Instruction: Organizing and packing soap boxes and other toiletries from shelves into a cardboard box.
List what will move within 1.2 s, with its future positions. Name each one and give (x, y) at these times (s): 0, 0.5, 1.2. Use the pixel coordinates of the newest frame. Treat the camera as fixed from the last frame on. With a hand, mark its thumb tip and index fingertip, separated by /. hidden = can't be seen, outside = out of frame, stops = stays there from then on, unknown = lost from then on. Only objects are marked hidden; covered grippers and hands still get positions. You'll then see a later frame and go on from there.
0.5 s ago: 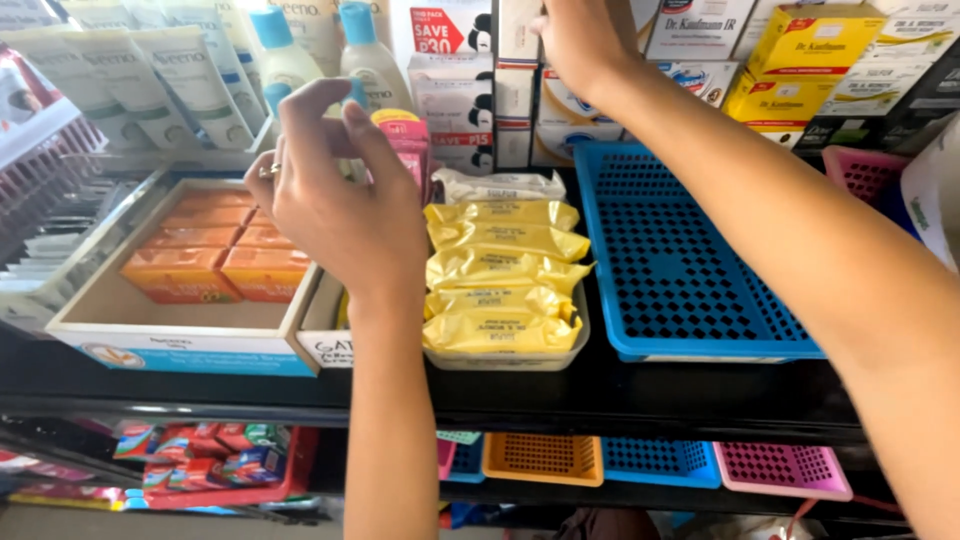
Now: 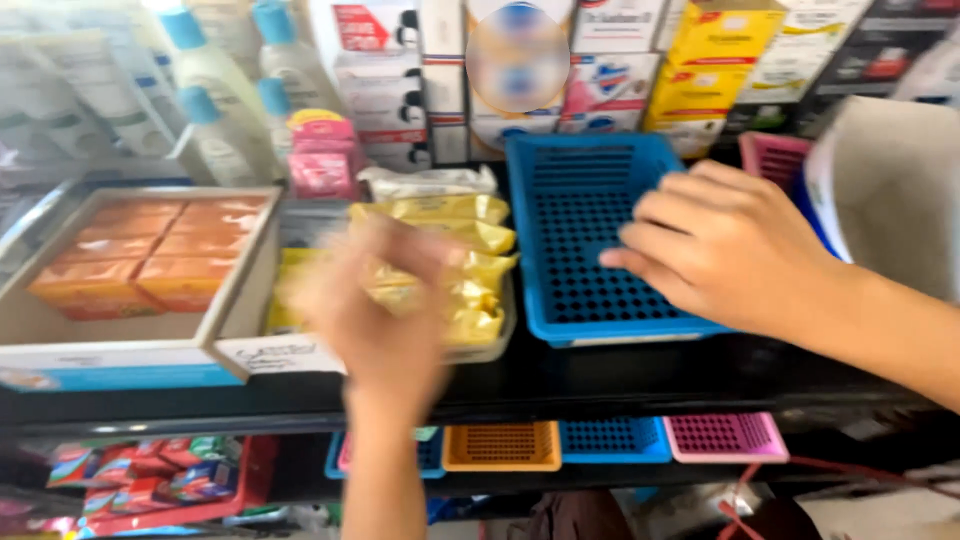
left hand: (453, 240)/(437, 253) (747, 343)/(715, 324) outside
right hand: (619, 255)/(632, 236) (816, 338)/(805, 310) outside

